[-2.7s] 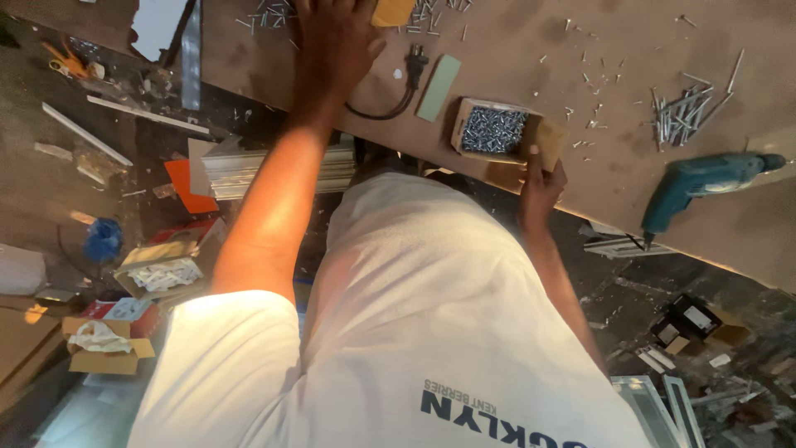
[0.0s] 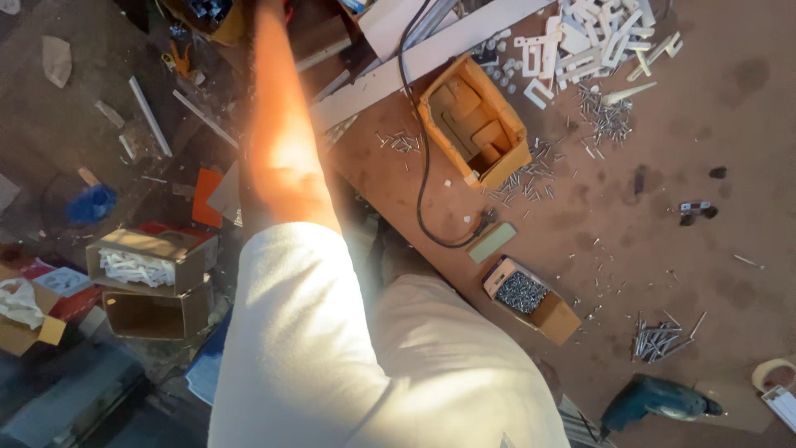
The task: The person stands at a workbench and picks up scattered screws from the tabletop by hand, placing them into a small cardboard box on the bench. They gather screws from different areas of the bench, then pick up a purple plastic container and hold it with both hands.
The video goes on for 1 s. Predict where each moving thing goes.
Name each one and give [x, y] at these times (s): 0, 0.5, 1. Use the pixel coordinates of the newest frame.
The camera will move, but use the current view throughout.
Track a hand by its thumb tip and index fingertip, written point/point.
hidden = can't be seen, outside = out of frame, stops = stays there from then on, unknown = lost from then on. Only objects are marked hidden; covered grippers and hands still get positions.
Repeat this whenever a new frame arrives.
right hand: [553, 349]/[552, 353] [562, 355]/[563, 361] [616, 374]/[616, 377]

